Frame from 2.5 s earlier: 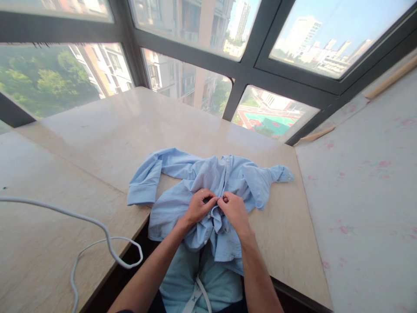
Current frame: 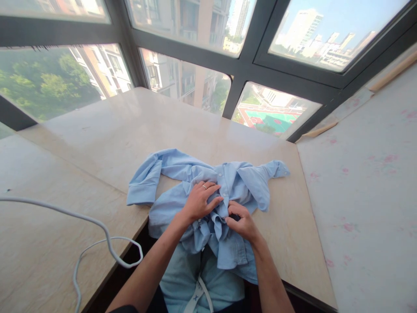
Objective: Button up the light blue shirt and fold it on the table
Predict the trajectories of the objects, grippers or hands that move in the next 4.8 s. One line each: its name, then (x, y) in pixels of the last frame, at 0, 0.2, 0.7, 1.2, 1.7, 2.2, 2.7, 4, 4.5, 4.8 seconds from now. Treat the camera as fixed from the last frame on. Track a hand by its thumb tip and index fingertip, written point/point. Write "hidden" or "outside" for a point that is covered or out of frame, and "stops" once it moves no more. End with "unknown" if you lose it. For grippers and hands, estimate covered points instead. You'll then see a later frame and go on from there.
left hand: (221, 198)/(222, 186) (219, 200)/(217, 183) (215, 191)/(216, 194) (215, 191)/(218, 191) (216, 191)/(219, 195) stops
right hand: (226, 217)/(231, 222) (225, 215)/(228, 219) (219, 196)/(219, 190) (221, 193)/(218, 194) (222, 193)/(220, 197) (219, 193)/(217, 193) (222, 191)/(220, 198) stops

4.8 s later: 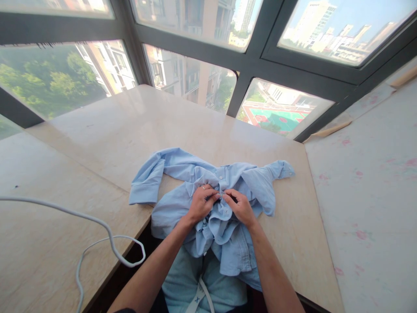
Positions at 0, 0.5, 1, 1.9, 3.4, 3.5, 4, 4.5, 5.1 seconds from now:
left hand: (220, 194)/(222, 196) (217, 194)/(220, 197) (215, 194)/(219, 197) (214, 197)/(218, 200) (219, 186)/(220, 188) (218, 187)/(220, 188) (222, 188)/(225, 189) stops
right hand: (224, 195)/(222, 198) (221, 194)/(220, 197) (221, 195)/(219, 198) (231, 186)/(229, 188) (224, 189)/(225, 183) (222, 187)/(222, 183) (227, 189)/(224, 190) stops

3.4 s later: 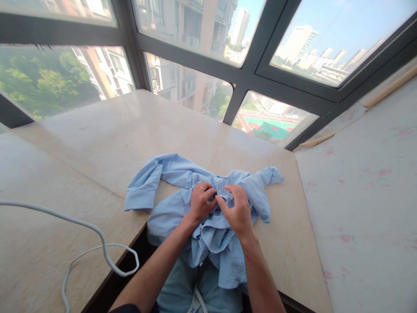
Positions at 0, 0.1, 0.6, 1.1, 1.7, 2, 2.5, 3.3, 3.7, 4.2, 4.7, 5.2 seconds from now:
left hand: (216, 192)/(217, 194) (215, 193)/(217, 193) (218, 194)/(222, 195) (218, 193)/(223, 193) (219, 194)/(222, 194) (216, 192)/(220, 194) (215, 191)/(218, 193) (211, 191)/(212, 197) (219, 197)/(219, 192) (217, 195)/(218, 193) (223, 193)/(219, 185) (221, 193)/(220, 190)
right hand: (221, 195)/(223, 189) (219, 193)/(219, 189) (224, 195)/(220, 196) (225, 196)/(222, 199) (224, 194)/(221, 197) (222, 193)/(219, 195) (222, 192)/(217, 192) (236, 196)/(234, 198) (230, 200)/(230, 201) (222, 189)/(220, 187) (227, 188)/(224, 191) (227, 189)/(225, 192)

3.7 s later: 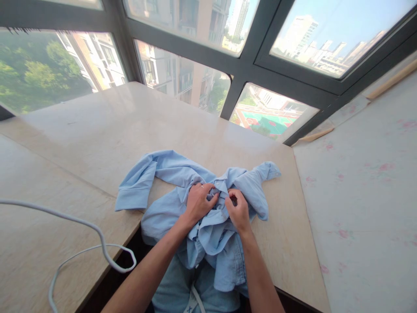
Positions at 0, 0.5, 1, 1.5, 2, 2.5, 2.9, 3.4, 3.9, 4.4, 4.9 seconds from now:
right hand: (228, 198)/(227, 198) (219, 186)/(217, 184) (224, 186)/(221, 188) (224, 186)/(222, 189) (225, 185)/(223, 188) (223, 187)/(218, 188) (224, 187)/(219, 186) (225, 189)/(221, 189) (226, 191)/(223, 192) (226, 195)/(222, 194) (224, 197)/(220, 198)

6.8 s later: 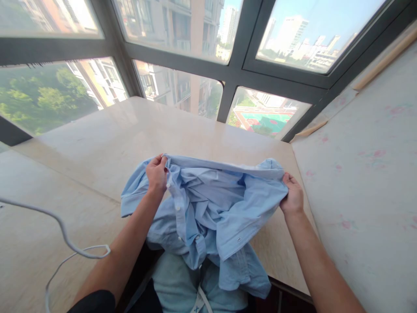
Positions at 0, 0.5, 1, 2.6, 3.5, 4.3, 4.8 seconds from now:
light blue shirt: (208, 207) (201, 210) (199, 212) (56, 70) (145, 178) (129, 117) (117, 145)
left hand: (168, 155)/(167, 156) (170, 158)/(159, 144) unknown
right hand: (283, 174)/(282, 177) (245, 206)/(244, 186) (246, 206)/(241, 209) (219, 210)/(217, 212) stops

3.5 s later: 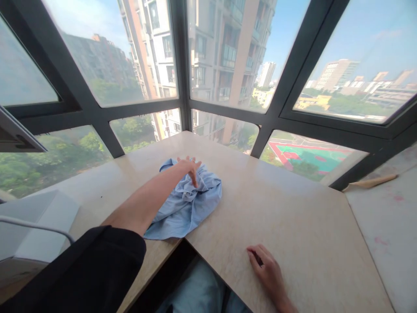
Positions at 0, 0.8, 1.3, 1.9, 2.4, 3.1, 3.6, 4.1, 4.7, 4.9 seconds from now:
light blue shirt: (188, 198) (189, 151) (177, 169) (161, 194) (161, 194) (163, 188) (171, 181) stops
left hand: (198, 186)/(202, 165) (175, 141)/(173, 134) unknown
right hand: (250, 252)/(247, 253) (249, 252)/(247, 254) (250, 253)/(247, 253) (252, 252)/(248, 253) (259, 244)/(254, 244) (263, 232)/(260, 233) (256, 234)/(252, 235) stops

